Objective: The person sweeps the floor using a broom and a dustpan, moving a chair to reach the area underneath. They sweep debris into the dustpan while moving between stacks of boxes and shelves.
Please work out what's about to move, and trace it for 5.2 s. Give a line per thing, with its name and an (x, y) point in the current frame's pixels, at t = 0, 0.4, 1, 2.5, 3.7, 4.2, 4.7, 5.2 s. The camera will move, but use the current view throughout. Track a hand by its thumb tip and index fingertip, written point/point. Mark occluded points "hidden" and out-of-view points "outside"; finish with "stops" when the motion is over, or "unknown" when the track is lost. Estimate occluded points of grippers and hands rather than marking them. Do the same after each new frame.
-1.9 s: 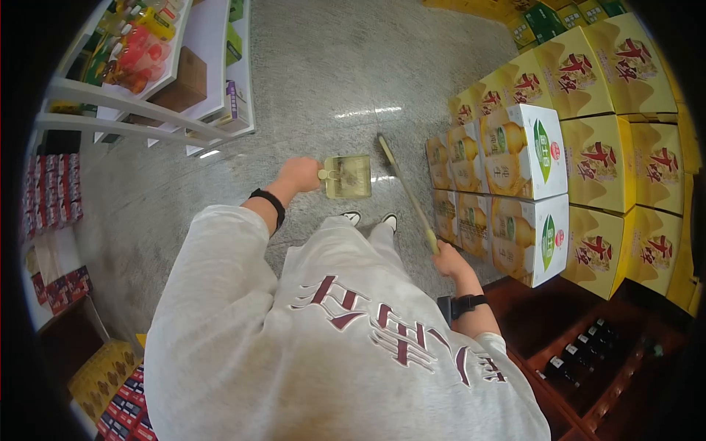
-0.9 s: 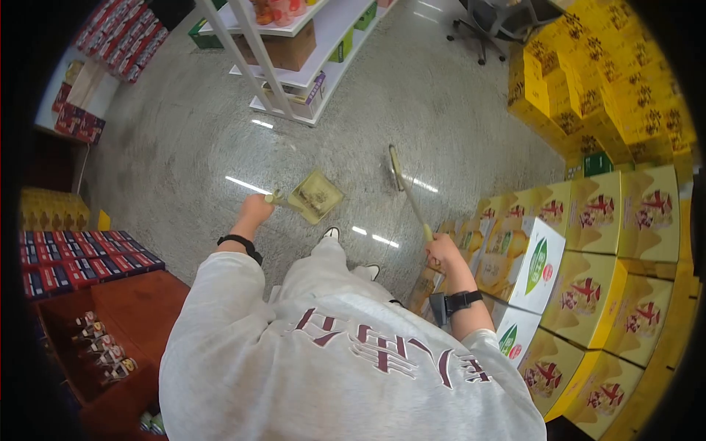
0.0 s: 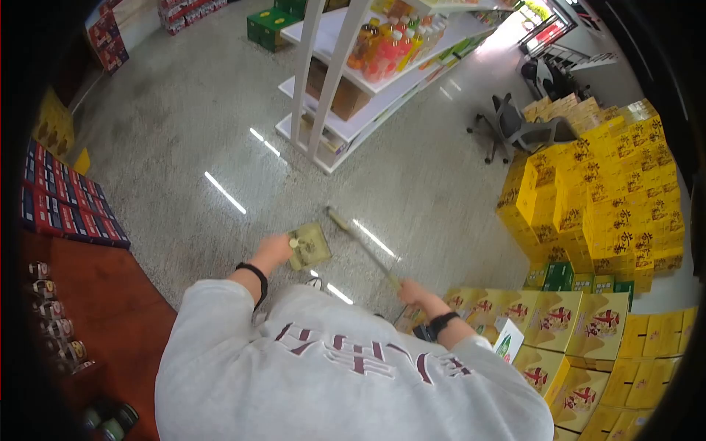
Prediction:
broom with pale green head and grip: (364, 247) (355, 265) (388, 267) (482, 276) (469, 265) (459, 246) (448, 204) (415, 192)
pale green long-handled dustpan: (308, 245) (310, 243) (346, 251) (479, 249) (465, 224) (443, 177) (385, 160) (371, 169)
left hand: (288, 248)/(287, 246) (288, 248)/(287, 247) (292, 249)/(287, 244) (474, 235)/(471, 233) (472, 231)/(469, 229) (418, 174)/(414, 173) (349, 161)/(346, 161) (333, 171)/(329, 170)
right hand: (399, 292)/(396, 288) (390, 308)/(386, 305) (411, 307)/(407, 305) (474, 306)/(471, 308) (474, 306)/(471, 304) (481, 302)/(478, 305) (471, 245)/(470, 246) (459, 221)/(451, 217)

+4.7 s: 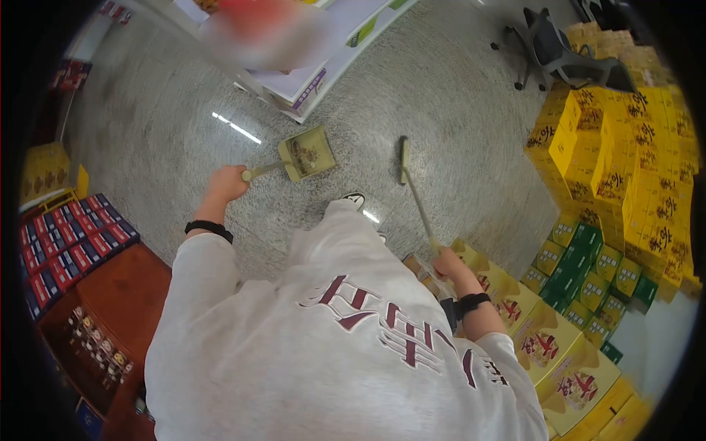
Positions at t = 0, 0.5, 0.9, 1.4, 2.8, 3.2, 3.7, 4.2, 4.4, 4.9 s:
broom with pale green head and grip: (416, 198) (359, 189) (376, 180) (385, 175) (536, 256) (545, 233) (542, 223) (542, 207) (542, 204) (556, 173)
pale green long-handled dustpan: (304, 154) (299, 160) (330, 168) (337, 171) (542, 223) (547, 211) (551, 197) (550, 180) (545, 167) (536, 129)
left hand: (245, 181)/(246, 177) (242, 185)/(241, 181) (240, 187)/(237, 182) (242, 188)/(239, 185) (542, 206)/(538, 202) (547, 197)/(543, 193) (546, 197)/(542, 192) (546, 193)/(542, 190) (547, 187)/(543, 184) (520, 114)/(518, 113)
right hand: (435, 268)/(436, 264) (418, 238)/(412, 224) (396, 225)/(396, 224) (397, 220)/(394, 220) (514, 274)/(512, 275) (529, 271)/(525, 272) (531, 265)/(525, 265) (534, 244)/(533, 248) (542, 252)/(542, 256) (568, 225)/(567, 227)

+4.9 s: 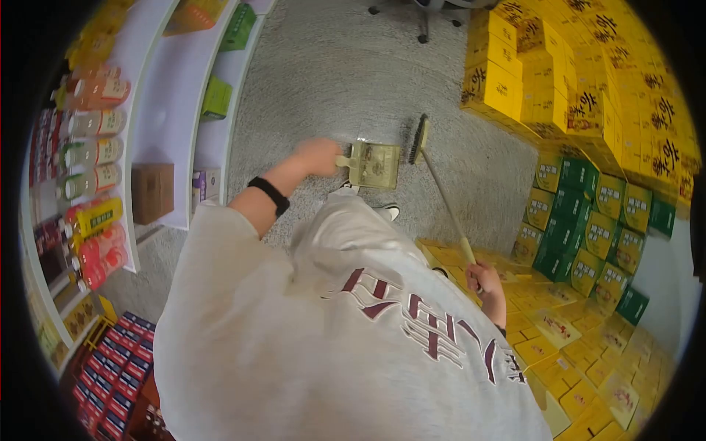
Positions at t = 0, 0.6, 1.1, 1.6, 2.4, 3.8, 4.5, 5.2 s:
broom with pale green head and grip: (441, 193) (397, 170) (386, 156) (351, 159) (389, 155) (224, 146) (228, 143) (243, 128)
pale green long-handled dustpan: (373, 164) (321, 144) (321, 144) (320, 144) (321, 145) (247, 159) (246, 159) (251, 155)
left hand: (333, 166)/(335, 163) (273, 157)/(275, 155) (274, 147)/(275, 145) (271, 150)/(274, 147) (272, 179)/(270, 176) (181, 204)/(182, 202) stops
right hand: (470, 265)/(469, 269) (424, 216)/(429, 220) (427, 211)/(429, 215) (420, 213)/(421, 216) (454, 217)/(454, 218) (277, 155)/(283, 155) (284, 149)/(289, 146) (302, 140)/(305, 139)

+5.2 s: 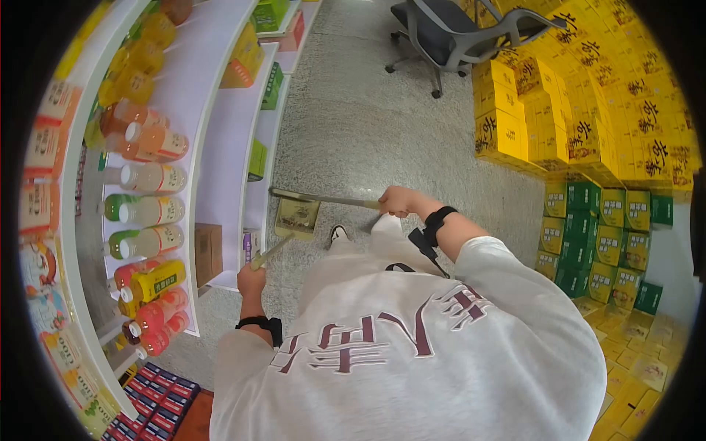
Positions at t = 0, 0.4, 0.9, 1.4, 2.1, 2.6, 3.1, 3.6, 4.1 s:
broom with pale green head and grip: (327, 200) (389, 167) (423, 137) (409, 97) (353, 59) (347, 48) (366, 53) (362, 59) (384, 41)
pale green long-handled dustpan: (296, 217) (299, 213) (302, 213) (305, 205) stops
gray wheeled office chair: (452, 36) (452, 36) (452, 36) (452, 36) (452, 36) (462, 36) (464, 38) (475, 69) (487, 111)
left hand: (260, 268)/(257, 265) (260, 265)/(248, 261) (269, 235)/(256, 234) (367, 136)/(361, 117) (379, 65)/(372, 61) (380, 55)/(374, 51) (378, 54)/(370, 52) (371, 58)/(365, 56) (393, 36)/(390, 33)
right hand: (386, 212)/(385, 210) (451, 198)/(445, 199) (478, 170)/(467, 167) (468, 126)/(455, 125) (495, 32)/(494, 38) (524, 3)/(521, 12) (523, 13)/(521, 17) (548, 54)/(545, 59) (571, 120)/(565, 126)

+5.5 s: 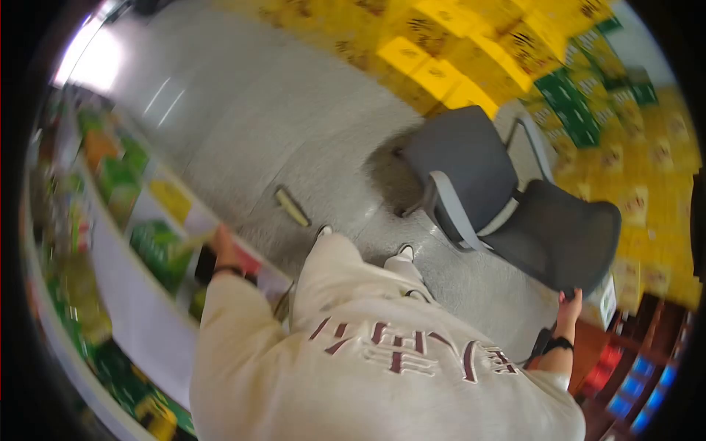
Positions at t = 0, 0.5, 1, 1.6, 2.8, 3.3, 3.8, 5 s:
broom with pale green head and grip: (263, 220) (252, 219) (261, 218) (261, 221) (259, 218) (268, 194) (281, 183) (407, 129)
gray wheeled office chair: (496, 204) (483, 187) (481, 184) (478, 182) (481, 182) (505, 197) (510, 211) (572, 206)
left hand: (223, 224)/(224, 227) (202, 244)/(210, 248) (200, 249)/(209, 253) (201, 253)/(209, 254) (197, 252)/(203, 248) (224, 194)/(232, 201) (243, 171)/(248, 184) (383, 104)/(383, 114)
right hand: (578, 287)/(574, 285) (572, 287)/(567, 290) (571, 287)/(567, 289) (570, 285)/(567, 288) (577, 288)/(568, 288) (595, 282)/(584, 283) (588, 306)/(578, 310) (611, 266)/(606, 265)

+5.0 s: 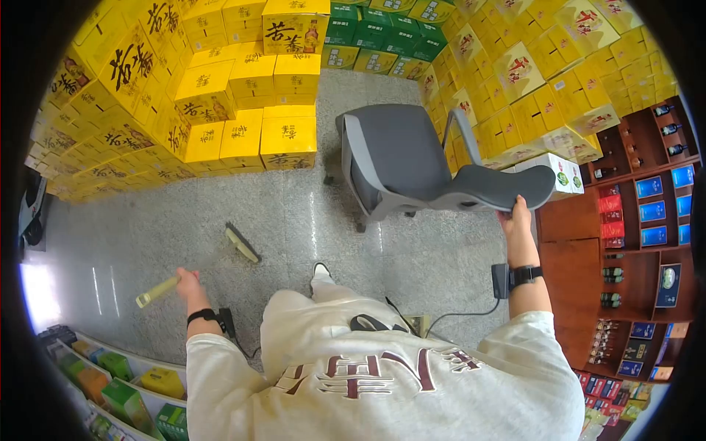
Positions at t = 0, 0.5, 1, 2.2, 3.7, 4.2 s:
broom with pale green head and grip: (212, 261) (215, 224) (209, 195) (284, 285) (378, 313) (377, 357)
gray wheeled office chair: (421, 168) (413, 121) (407, 89) (430, 91) hidden hidden
left hand: (179, 267)/(188, 271) (183, 226)/(191, 230) (186, 194)/(192, 201) (261, 289)/(270, 292) (484, 341)/(487, 354) (500, 359)/(495, 373)
right hand: (519, 195)/(512, 194) (504, 136)/(498, 136) (487, 94)/(482, 93) (362, 69)/(354, 77) (359, 249)/(349, 244) (368, 315)/(361, 311)

